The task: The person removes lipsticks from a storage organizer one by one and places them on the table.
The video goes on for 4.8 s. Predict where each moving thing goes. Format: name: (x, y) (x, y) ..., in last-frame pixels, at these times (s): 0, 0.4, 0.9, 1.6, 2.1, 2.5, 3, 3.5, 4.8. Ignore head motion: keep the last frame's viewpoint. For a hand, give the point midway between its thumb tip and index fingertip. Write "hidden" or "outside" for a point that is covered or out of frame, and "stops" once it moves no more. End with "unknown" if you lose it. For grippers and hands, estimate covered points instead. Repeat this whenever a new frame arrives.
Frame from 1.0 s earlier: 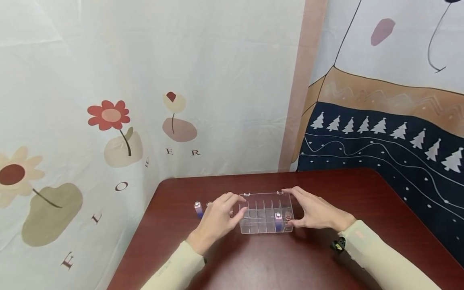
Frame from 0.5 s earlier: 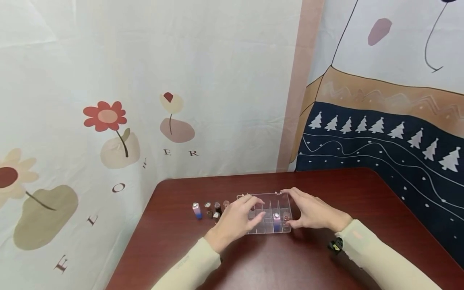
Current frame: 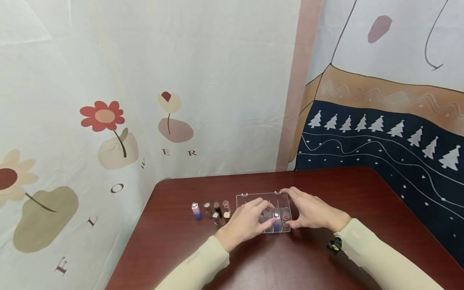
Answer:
pink and blue gradient lipstick: (277, 222) (277, 222) (276, 221) (277, 222) (276, 220) (273, 216) (263, 210) (250, 207) (213, 203)
left hand: (268, 215) (271, 217) (271, 217) (272, 217) (271, 215) (267, 212) (257, 207) (243, 205) (204, 199)

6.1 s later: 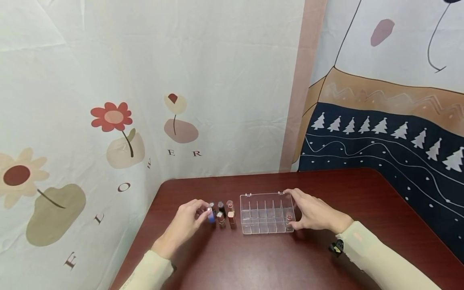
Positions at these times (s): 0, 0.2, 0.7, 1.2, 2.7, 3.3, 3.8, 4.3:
left hand: (204, 212) (204, 214) (204, 214) (205, 207) (265, 210) (281, 214) stops

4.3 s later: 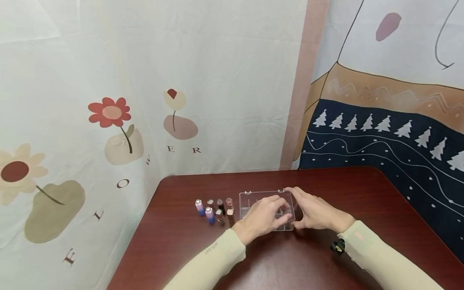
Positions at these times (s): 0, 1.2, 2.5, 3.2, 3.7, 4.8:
clear-cased rose lipstick: (288, 214) (271, 207) (244, 201) (225, 200) (212, 198) (195, 204)
left hand: (283, 214) (266, 206) (236, 199) (217, 197) (202, 195) (186, 200)

